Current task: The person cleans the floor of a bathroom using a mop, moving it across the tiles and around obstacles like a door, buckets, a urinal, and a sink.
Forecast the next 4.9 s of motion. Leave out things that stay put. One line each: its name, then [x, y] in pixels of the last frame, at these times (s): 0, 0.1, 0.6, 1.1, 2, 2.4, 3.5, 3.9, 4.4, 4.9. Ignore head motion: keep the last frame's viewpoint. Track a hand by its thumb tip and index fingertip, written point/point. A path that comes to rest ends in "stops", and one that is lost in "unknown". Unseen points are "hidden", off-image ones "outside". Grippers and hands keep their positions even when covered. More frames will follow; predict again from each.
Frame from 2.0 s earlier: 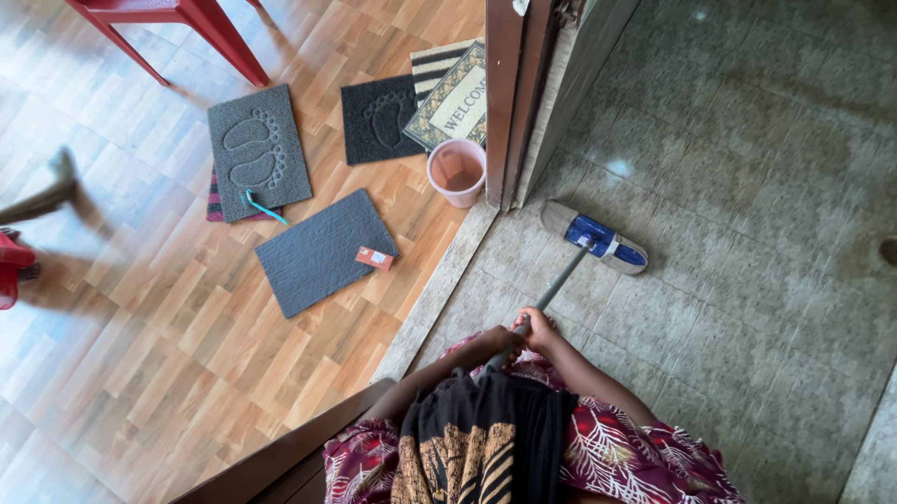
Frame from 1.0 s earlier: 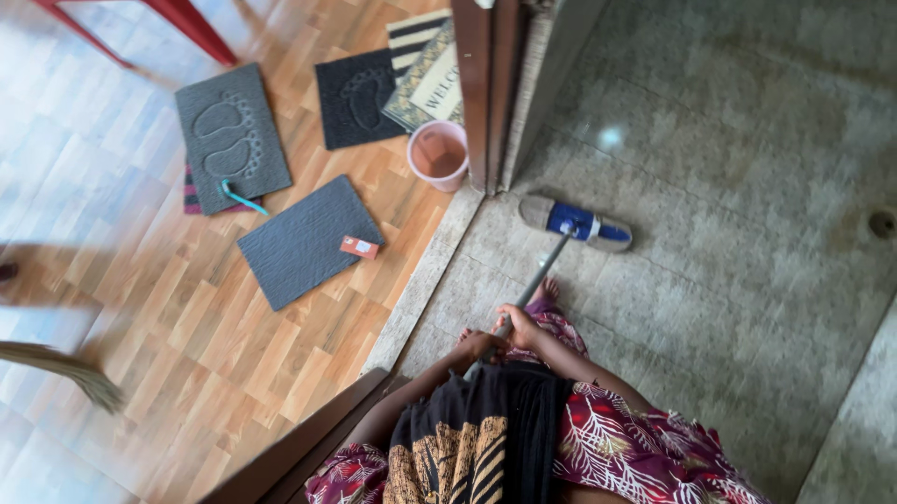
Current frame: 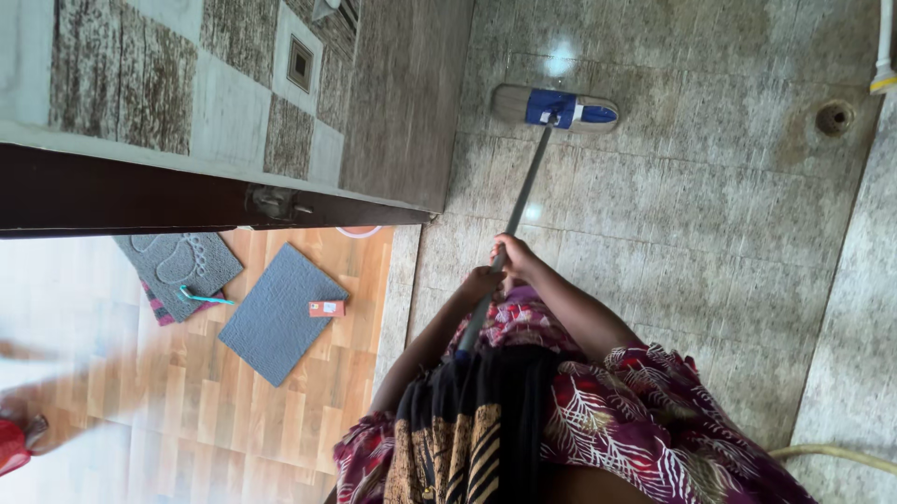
flat mop with blue head and grey handle: [526, 189] [517, 198] [492, 224] [558, 135] [629, 36] outside outside outside outside outside
left hand: [503, 276]/[505, 283] [488, 285]/[490, 293] [438, 300]/[437, 308] [505, 224]/[502, 229] [552, 106]/[552, 126] [574, 71]/[575, 84] outside outside outside outside
right hand: [491, 231]/[495, 239] [479, 243]/[481, 250] [436, 264]/[437, 274] [507, 171]/[499, 190] [530, 116]/[523, 132] [564, 66]/[556, 73] outside outside outside outside

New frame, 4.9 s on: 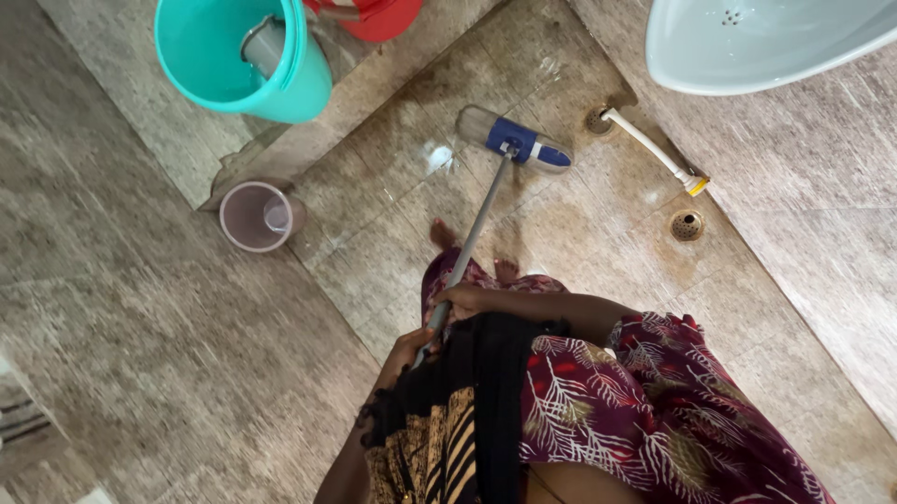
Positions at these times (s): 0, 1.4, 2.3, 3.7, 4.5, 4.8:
flat mop with blue head and grey handle: [482, 216] [422, 184] [476, 145] [646, 234] [694, 252] [769, 301]
left hand: [434, 328]/[434, 345] [307, 253]/[310, 262] [367, 186]/[366, 191] [568, 182]/[561, 184] [618, 160]/[599, 158] [700, 213]/[684, 204]
right hand: [431, 299]/[428, 308] [335, 228]/[328, 235] [391, 159]/[388, 161] [599, 181]/[593, 175] [640, 168]/[634, 163] [716, 220]/[716, 218]

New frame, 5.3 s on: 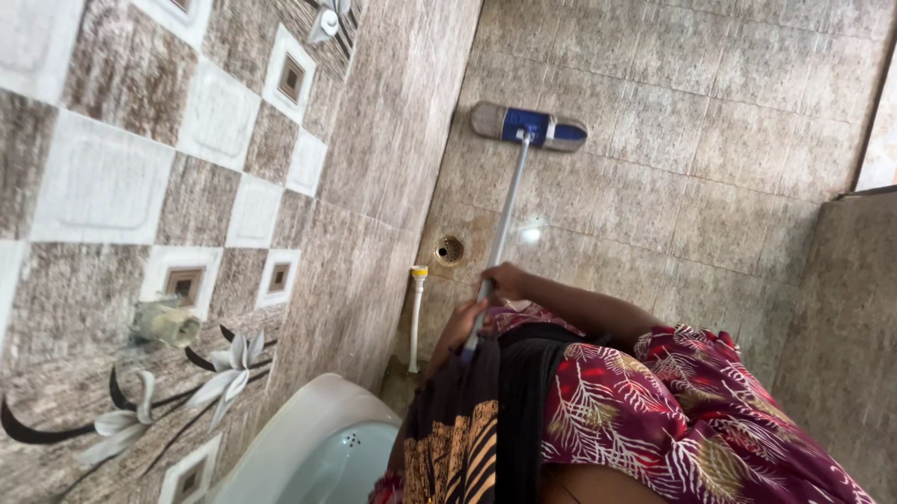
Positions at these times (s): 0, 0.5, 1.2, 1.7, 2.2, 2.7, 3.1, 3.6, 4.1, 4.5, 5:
flat mop with blue head and grey handle: [509, 203] [495, 215] [550, 55] [578, 10] [583, 5] outside outside outside [649, 10] outside outside
left hand: [485, 298]/[493, 304] [462, 335]/[463, 344] [515, 148]/[519, 159] [547, 85]/[547, 95] [545, 69]/[546, 77] outside outside [559, 55]/[555, 68] [564, 99]/[560, 103] [613, 2]/[609, 14] outside
right hand: [487, 292]/[479, 282] [447, 309]/[450, 325] [511, 145]/[502, 146] [536, 68]/[535, 72] [528, 67]/[525, 74] outside outside [553, 49]/[547, 56] [555, 84]/[543, 93] outside/[608, 1] outside

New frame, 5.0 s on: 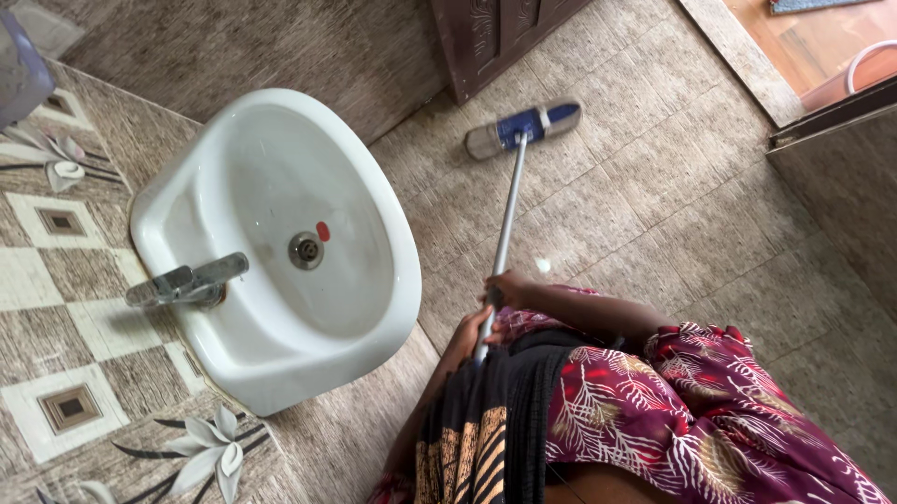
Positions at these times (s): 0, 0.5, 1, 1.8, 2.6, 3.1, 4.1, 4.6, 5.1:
flat mop with blue head and grey handle: [510, 204] [510, 201] [539, 104] [534, 185] [591, 87] [626, 39] [573, 149] [628, 62] [646, 37]
left hand: [488, 305]/[494, 316] [472, 309]/[485, 313] [515, 188]/[530, 192] [481, 293]/[485, 307] [550, 177]/[556, 190] [601, 117]/[611, 127] [515, 241]/[521, 251] [604, 146]/[622, 154] [631, 119]/[634, 132]
right hand: [486, 277]/[487, 282] [471, 287]/[477, 289] [508, 173]/[509, 180] [477, 270]/[477, 280] [544, 155]/[543, 165] [592, 98]/[593, 109] [514, 221]/[512, 228] [592, 139]/[589, 147] [609, 100]/[610, 110]

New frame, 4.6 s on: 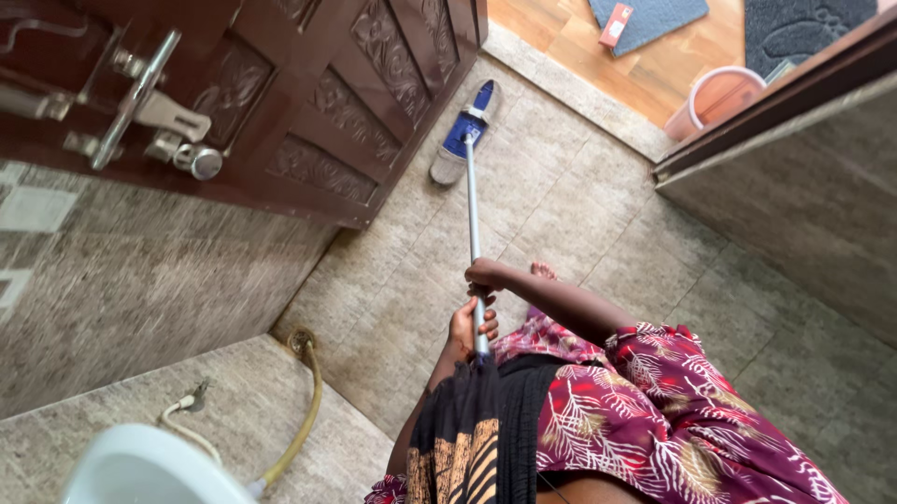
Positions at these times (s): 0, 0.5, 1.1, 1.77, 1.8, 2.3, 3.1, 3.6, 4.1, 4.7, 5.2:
flat mop with blue head and grey handle: [472, 207] [480, 182] [499, 298] [495, 203] [495, 196] [499, 162] [446, 228] [474, 158] [492, 132] [450, 193] [463, 198]
left hand: [475, 294]/[495, 295] [492, 261]/[500, 268] [474, 447]/[480, 429] [477, 323]/[475, 319] [480, 314]/[477, 310] [492, 268]/[489, 263] [401, 324]/[400, 324] [421, 252]/[422, 254] [437, 231]/[439, 232] [374, 279]/[375, 279] [367, 274]/[371, 277]
right hand: [469, 278]/[469, 285] [469, 243]/[474, 250] [460, 400]/[465, 412] [461, 286]/[461, 293] [463, 278]/[462, 286] [475, 227]/[476, 232] [396, 287]/[394, 297] [422, 217]/[420, 226] [442, 191]/[440, 198] [406, 226]/[401, 235] [401, 229]/[399, 235]

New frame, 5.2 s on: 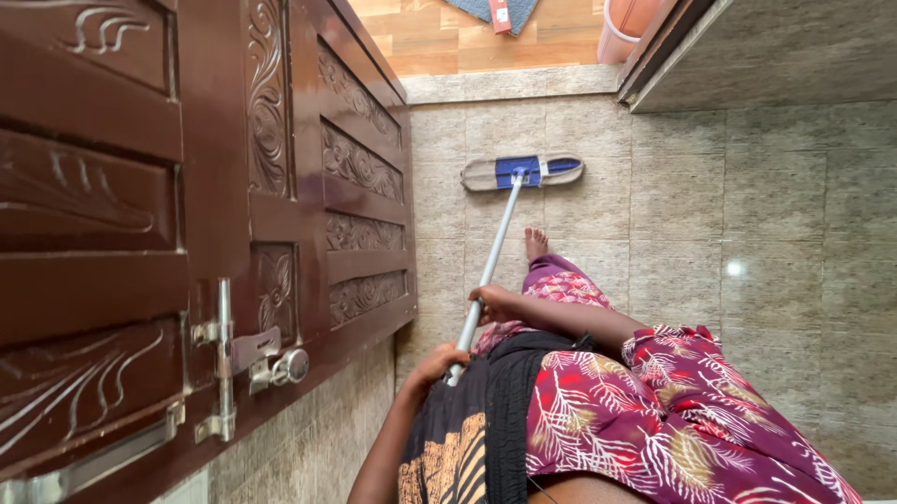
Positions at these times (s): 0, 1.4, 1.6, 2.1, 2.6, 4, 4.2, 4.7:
flat mop with blue head and grey handle: [500, 234] [499, 235] [501, 236] [524, 176] [551, 140] [534, 143] [540, 131] [536, 162]
left hand: [470, 355]/[472, 355] [468, 315]/[463, 323] [466, 318]/[461, 326] [485, 260]/[481, 264] [502, 221]/[502, 224] [501, 233]/[499, 237] [504, 217]/[505, 220] [494, 244]/[494, 247]
right hand: [466, 296]/[467, 302] [458, 275]/[456, 280] [456, 275]/[457, 281] [474, 223]/[473, 224] [500, 187]/[499, 189] [486, 202]/[483, 205] [491, 188]/[491, 190] [488, 210]/[487, 212]

